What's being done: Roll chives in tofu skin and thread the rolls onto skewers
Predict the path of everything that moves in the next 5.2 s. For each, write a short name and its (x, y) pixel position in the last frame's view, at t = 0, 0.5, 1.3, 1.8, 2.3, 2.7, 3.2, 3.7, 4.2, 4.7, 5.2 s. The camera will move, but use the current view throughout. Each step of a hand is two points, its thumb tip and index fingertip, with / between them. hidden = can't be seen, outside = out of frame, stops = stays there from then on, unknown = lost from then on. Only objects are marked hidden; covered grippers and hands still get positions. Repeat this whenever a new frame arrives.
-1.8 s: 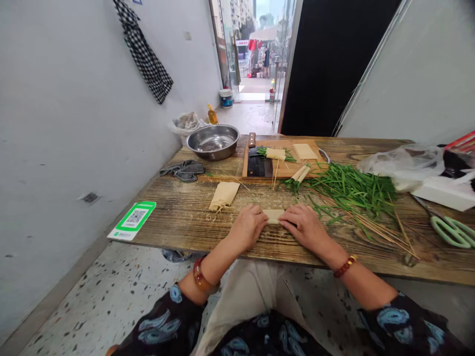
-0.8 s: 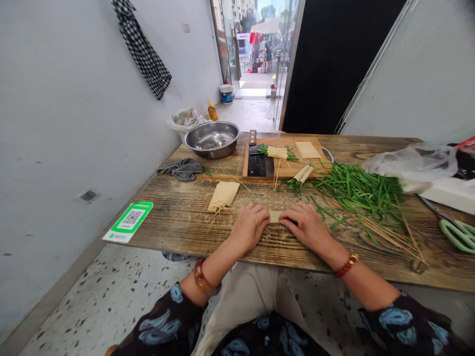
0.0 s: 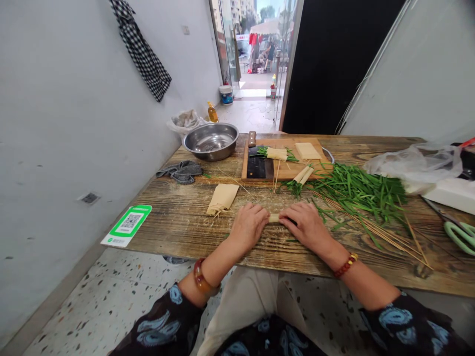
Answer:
tofu skin chive roll: (274, 218) (274, 217) (275, 220) (274, 221) (278, 214) (292, 195) (287, 200) (286, 193) (265, 175) stops
skewer of tofu skin rolls: (304, 175) (304, 175) (304, 175) (304, 175) (304, 175) (304, 175) (304, 175) (304, 175) (301, 174) (307, 176) (277, 194)
left hand: (269, 219)/(269, 220) (268, 217)/(268, 221) (268, 221)/(271, 219) (269, 221)/(267, 223) (292, 206)/(287, 216) (297, 196)/(294, 200) (290, 203)/(291, 200) (284, 195)/(287, 194) (267, 179)/(267, 178) (264, 176)/(264, 176) (268, 177)/(267, 176)
right hand: (280, 220)/(281, 220) (281, 219)/(281, 221) (280, 221)/(276, 218) (282, 222)/(280, 223) (291, 217)/(284, 214) (312, 196)/(308, 185) (295, 203)/(291, 197) (302, 197)/(300, 188) (316, 175)/(315, 174) (319, 176)/(315, 177) (290, 192)/(282, 192)

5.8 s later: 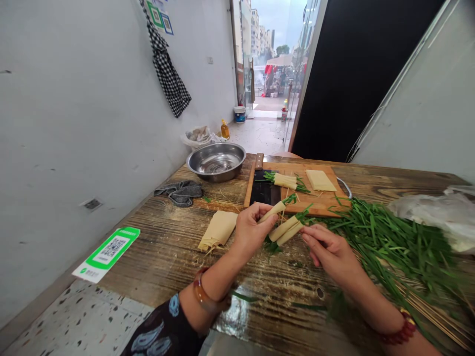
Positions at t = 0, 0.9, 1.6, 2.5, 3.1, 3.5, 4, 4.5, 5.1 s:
tofu skin chive roll: (273, 211) (272, 212) (274, 211) (275, 214) (278, 214) (281, 214) (285, 219) (279, 220) (288, 206)
skewer of tofu skin rolls: (286, 230) (287, 230) (287, 230) (288, 231) (289, 230) (289, 230) (291, 230) (285, 230) (295, 214)
left hand: (278, 216)/(275, 213) (278, 216)/(275, 214) (278, 217)/(275, 214) (277, 219)/(277, 217) (280, 221)/(284, 215) (281, 221)/(284, 217) (285, 224)/(288, 218) (283, 218)/(286, 221) (276, 211)/(280, 211)
right hand: (304, 237)/(293, 231) (304, 236)/(293, 232) (304, 236)/(293, 231) (304, 236)/(293, 236) (304, 235)/(294, 236) (303, 235)/(293, 236) (303, 234)/(294, 234) (299, 240)/(291, 237) (314, 226)/(305, 223)

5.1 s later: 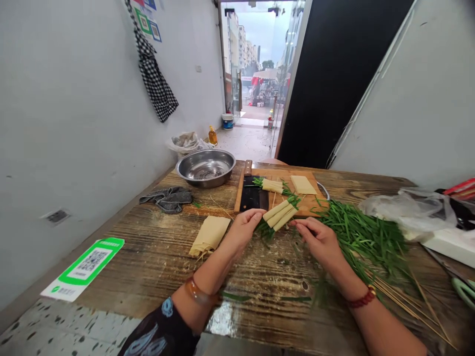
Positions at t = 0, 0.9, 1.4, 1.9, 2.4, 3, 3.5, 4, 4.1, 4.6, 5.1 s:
tofu skin chive roll: (275, 210) (294, 202) stops
skewer of tofu skin rolls: (282, 217) (299, 207) stops
square tofu skin sheet: (211, 233) (211, 233) (211, 233) (211, 233) (219, 232) (217, 233) (179, 219) (264, 255) (284, 264) (281, 283) (281, 284)
small bunch of chives: hidden hidden hidden hidden hidden hidden hidden hidden hidden (341, 218) (355, 203)
left hand: (265, 214)/(268, 214) (261, 210)/(261, 209) (268, 221)/(269, 217) (205, 228)/(208, 221) (215, 248)/(220, 244) (210, 237)/(210, 242) (168, 217)/(179, 208) unknown
right hand: (298, 225)/(291, 223) (329, 217)/(323, 213) (341, 293)/(329, 283) (330, 303)/(320, 291) (340, 311)/(326, 297) (339, 309)/(326, 295) outside/(172, 352) (325, 263)/(314, 249) (350, 252)/(336, 241) (337, 221)/(341, 223) (359, 208)/(356, 208)

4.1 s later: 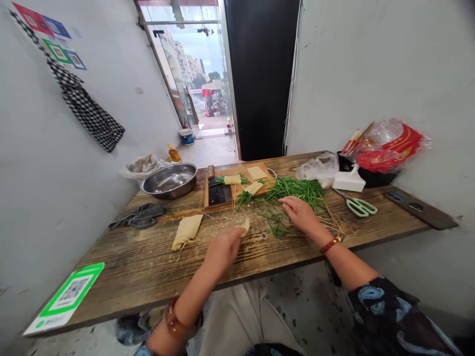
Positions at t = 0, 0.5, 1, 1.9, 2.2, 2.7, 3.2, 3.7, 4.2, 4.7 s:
square tofu skin sheet: (243, 227) (246, 242) (245, 242) (246, 244) (246, 244) (242, 248) (241, 245) stops
small bunch of chives: hidden (284, 190) (288, 176) (278, 184) (251, 204) (239, 243) (241, 255) (245, 249) stops
few chive leaves: hidden hidden hidden hidden hidden hidden hidden hidden (288, 195) (284, 184)
left hand: (238, 238)/(244, 232) (251, 257)/(252, 245) (251, 257)/(252, 247) (253, 258)/(253, 250) (252, 258)/(252, 251) (234, 265)/(237, 260) (230, 254)/(231, 248) (241, 251)/(242, 253) (240, 250)/(243, 247) (239, 250)/(243, 243)
right hand: (283, 206)/(277, 203) (281, 193)/(285, 193) (290, 179)/(291, 180) (281, 181)/(284, 189) (251, 206)/(257, 213) (245, 249)/(251, 252) (249, 260)/(248, 253) (249, 247)/(248, 247) (285, 199)/(288, 193) (289, 183)/(290, 186)

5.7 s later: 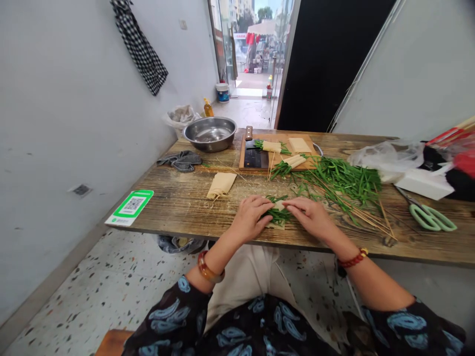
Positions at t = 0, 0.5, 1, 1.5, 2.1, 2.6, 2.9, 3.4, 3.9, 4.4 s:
small bunch of chives: (278, 216) (275, 218) (278, 217) (272, 220) (271, 216) (274, 223) (278, 222) (278, 220) (275, 223) (271, 223)
few chive leaves: (277, 200) (270, 202) (284, 212) (272, 215) (271, 214) (274, 220) (278, 218) (279, 217) (275, 221) (272, 220)
single chive leaf: hidden hidden hidden hidden hidden (292, 200) (295, 200) (276, 203) (273, 219) hidden
left hand: (271, 217)/(276, 207) (269, 216)/(272, 218) (267, 217)/(270, 217) (266, 216)/(270, 212) (270, 218)/(274, 215) (270, 218)/(270, 224) (270, 218)/(270, 224) (270, 219)/(272, 223) (270, 220)/(270, 224) (268, 230)/(272, 226)
right hand: (289, 206)/(280, 205) (273, 203)/(269, 199) (301, 207)/(299, 205) (278, 218)/(277, 218) (275, 220)/(273, 214) (284, 218)/(277, 216) (309, 213)/(303, 201) (289, 207)/(285, 209) (276, 225)/(272, 221) (277, 218)/(274, 221)

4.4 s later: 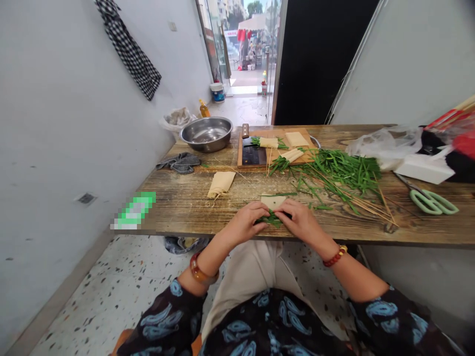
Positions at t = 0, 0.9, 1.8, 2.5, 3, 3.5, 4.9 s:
left hand: (269, 226)/(273, 221) (271, 220)/(272, 208) (264, 207)/(268, 206) (272, 216)/(272, 221) (271, 214)/(272, 218) (271, 214)/(272, 218) (269, 213)/(275, 216)

